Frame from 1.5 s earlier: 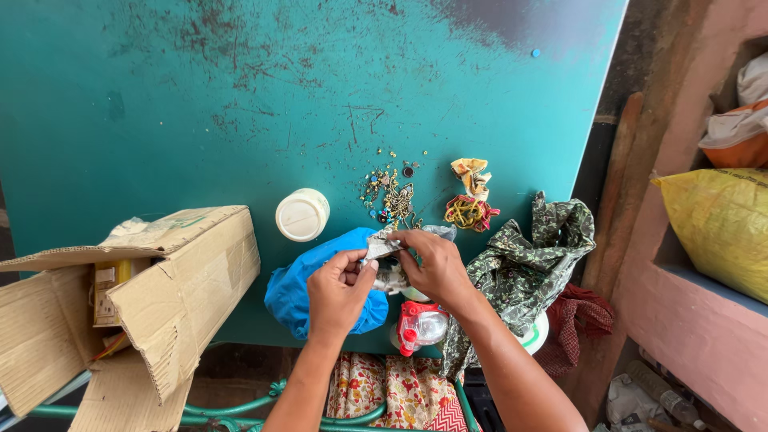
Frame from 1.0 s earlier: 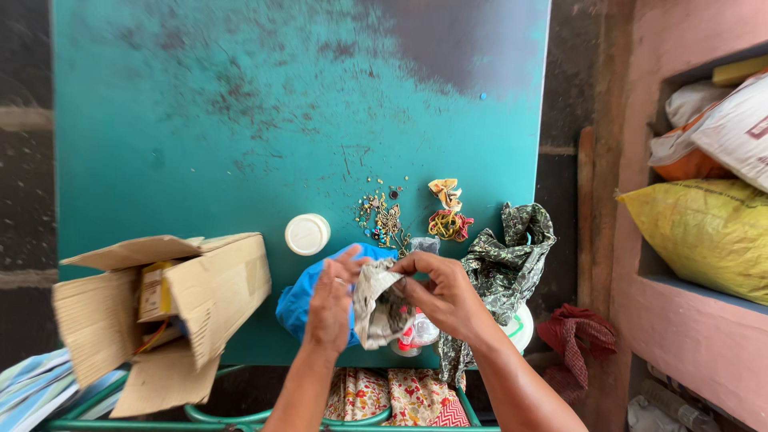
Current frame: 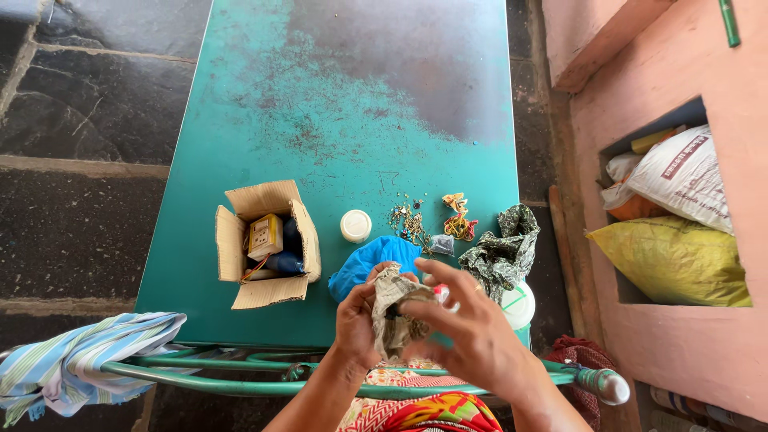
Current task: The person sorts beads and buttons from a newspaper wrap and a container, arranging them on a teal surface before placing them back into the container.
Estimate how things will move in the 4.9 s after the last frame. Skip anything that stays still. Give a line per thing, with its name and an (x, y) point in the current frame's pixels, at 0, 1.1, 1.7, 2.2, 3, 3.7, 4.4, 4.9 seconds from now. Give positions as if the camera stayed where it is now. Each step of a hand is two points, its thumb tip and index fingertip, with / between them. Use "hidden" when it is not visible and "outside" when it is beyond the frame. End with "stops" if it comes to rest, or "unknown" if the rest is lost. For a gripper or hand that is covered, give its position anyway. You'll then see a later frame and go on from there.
crumpled newspaper wrap: (397, 312) (406, 352) (402, 351) (407, 343) (393, 334) (412, 342) (429, 349) (428, 353)
left hand: (373, 283)/(392, 267) (360, 306)/(371, 289) (361, 295)/(375, 288) (361, 288)/(380, 281) (356, 282)/(371, 283) (361, 288)/(379, 280) (370, 319)/(375, 270) (404, 361)/(405, 306)
right hand: (408, 350)/(409, 310) (470, 385)/(450, 365) (441, 398)/(425, 370) (459, 378)/(443, 361) (431, 397)/(427, 363) (399, 363)/(412, 307) (419, 370)/(429, 317) (418, 374)/(424, 314)

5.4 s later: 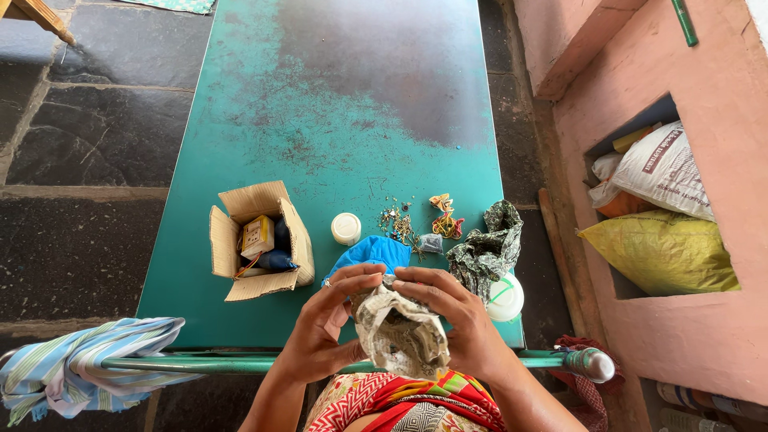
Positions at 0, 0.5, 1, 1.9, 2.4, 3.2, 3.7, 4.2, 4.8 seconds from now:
crumpled newspaper wrap: (402, 330) (416, 331) (412, 335) (387, 287) (377, 295) (341, 307) (378, 299) (405, 252) (409, 236)
left hand: (379, 348)/(378, 280) (394, 355)/(386, 284) (392, 351)/(388, 288) (379, 296)/(369, 280) (360, 286)/(370, 285) (357, 303)/(344, 290) (364, 275)/(366, 263) (361, 236)/(340, 221) (353, 239)/(328, 221)
right hand: (398, 344)/(395, 284) (408, 346)/(398, 286) (405, 349)/(395, 290) (404, 303)/(398, 289) (395, 312)/(397, 311) (365, 343)/(356, 295) (382, 312)/(378, 279) (408, 261)/(407, 249) (411, 243)/(412, 235)

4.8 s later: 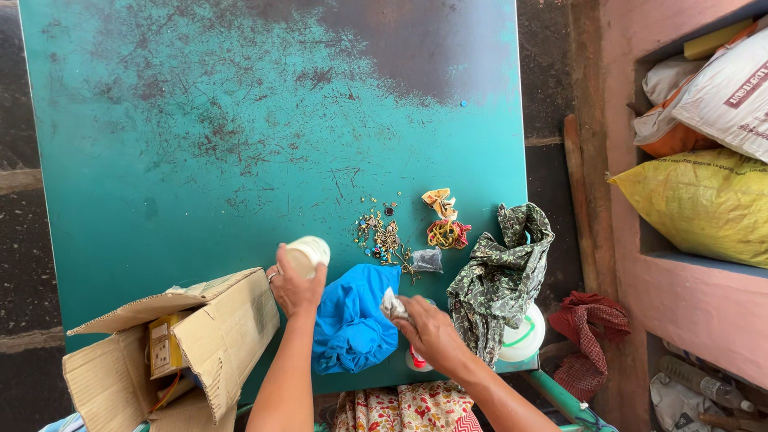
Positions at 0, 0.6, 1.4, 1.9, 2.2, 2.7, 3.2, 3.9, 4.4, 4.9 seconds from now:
crumpled newspaper wrap: (394, 306) (387, 292) (384, 298) (368, 295) (359, 294) (360, 297) (355, 299) (354, 300) (367, 301) (347, 322)
white plastic jar: (306, 256) (369, 284) (367, 297) (368, 296) (353, 287) (353, 289) (348, 293) (346, 295) (358, 293) (350, 306)
small clear pouch of dark beads: (426, 260) (426, 260) (426, 260) (426, 260) (426, 260) (426, 260) (423, 260) (437, 264) (403, 285) (358, 309)
left hand: (319, 265)/(280, 245) (333, 273)/(364, 259) (332, 289)/(366, 278) (334, 283)/(368, 269) (316, 277)/(355, 262) (316, 280)/(353, 264) (310, 282)/(347, 267) (308, 288)/(343, 276) (321, 284)/(354, 274) (315, 298)/(350, 286)
right hand: (396, 322)/(397, 300) (401, 311)/(398, 284) (389, 329)/(373, 302) (369, 331)/(369, 293) (425, 272)/(418, 265) (437, 262)/(431, 241) (431, 267)/(435, 264) (444, 260)/(441, 259) (416, 291)/(416, 266) (336, 359)/(343, 310)

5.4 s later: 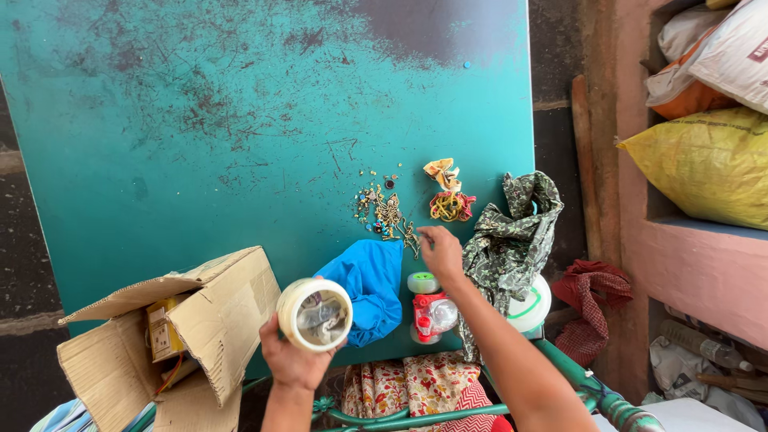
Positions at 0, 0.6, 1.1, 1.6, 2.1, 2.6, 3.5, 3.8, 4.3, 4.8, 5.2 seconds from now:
crumpled newspaper wrap: (326, 328) (336, 351) (345, 347) (346, 352) (350, 356) (356, 356) (360, 358) (363, 358) (368, 359) (361, 357) (359, 358)
white plastic jar: (314, 314) (320, 339) (327, 338) (329, 342) (332, 344) (337, 345) (341, 345) (344, 345) (348, 346) (342, 344) (340, 344)
small clear pouch of dark beads: (318, 314) (315, 328) (322, 332) (324, 335) (328, 336) (332, 338) (331, 329) (333, 328) (339, 328) (335, 326) (333, 326)
gold bead chain: (390, 216) (389, 216) (387, 214) (393, 224) (402, 249) (426, 240) (435, 237) (437, 233) (431, 242) (416, 250) (410, 257)
left hand: (269, 313)/(316, 281) (271, 355)/(308, 310) (277, 358)/(314, 318) (278, 358)/(316, 320) (281, 357)/(323, 320) (286, 359)/(326, 318) (290, 353)/(336, 309) (293, 353)/(337, 309) (296, 351)/(342, 311) (292, 351)/(339, 305) (290, 353)/(337, 306)
right hand: (420, 237)/(417, 229) (411, 241)/(411, 238) (414, 236)/(417, 233) (468, 229)/(463, 231) (552, 286)/(536, 286) (456, 243)/(457, 245) (450, 239)/(448, 232) (431, 243)/(448, 223) (441, 245)/(436, 234) (455, 257)/(421, 234) (463, 265)/(418, 239)

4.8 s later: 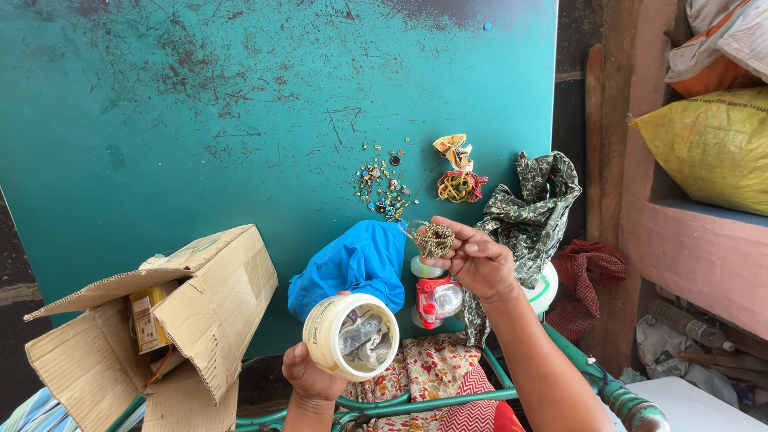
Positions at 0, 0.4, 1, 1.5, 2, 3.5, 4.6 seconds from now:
crumpled newspaper wrap: (371, 350) (368, 351) (365, 351) (365, 351) (368, 351) (381, 357) (385, 356)
gold bead chain: (434, 241) (436, 253) (436, 244) (452, 238) (428, 218) stops
handful of small beads and buttons: hidden hidden hidden hidden (387, 210) (451, 194) (415, 194)
right hand: (472, 248)/(435, 220) (488, 260)/(436, 228) (486, 261)/(435, 223) (436, 241)/(438, 237) (412, 222)/(411, 215) (447, 206)/(446, 204) (406, 199)/(413, 194)

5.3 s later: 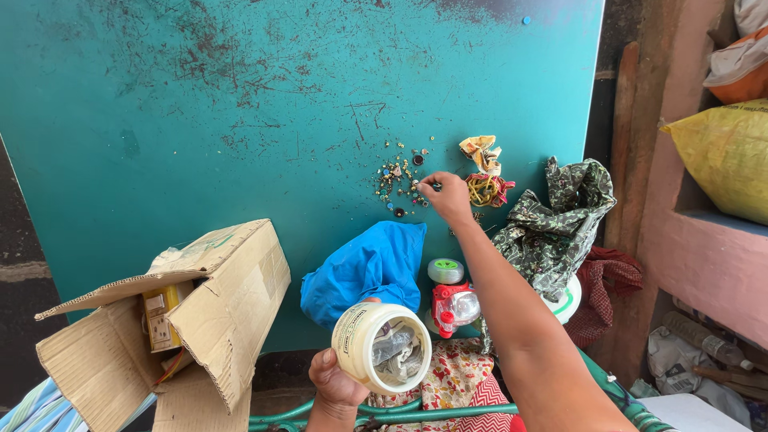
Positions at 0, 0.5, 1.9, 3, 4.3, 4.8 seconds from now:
handful of small beads and buttons: (434, 186) (443, 191) (456, 194) (460, 202) (440, 205) (468, 213)
left hand: (326, 351)/(369, 321) (330, 350)/(370, 322) (331, 348)/(371, 323) (332, 350)/(373, 323) (332, 351)/(373, 322) (334, 351)/(379, 303)
right hand: (418, 185)/(423, 184) (435, 176)/(435, 176) (455, 195)/(465, 192) (443, 208)/(447, 203) (433, 208)/(436, 202) (469, 212)/(473, 206)

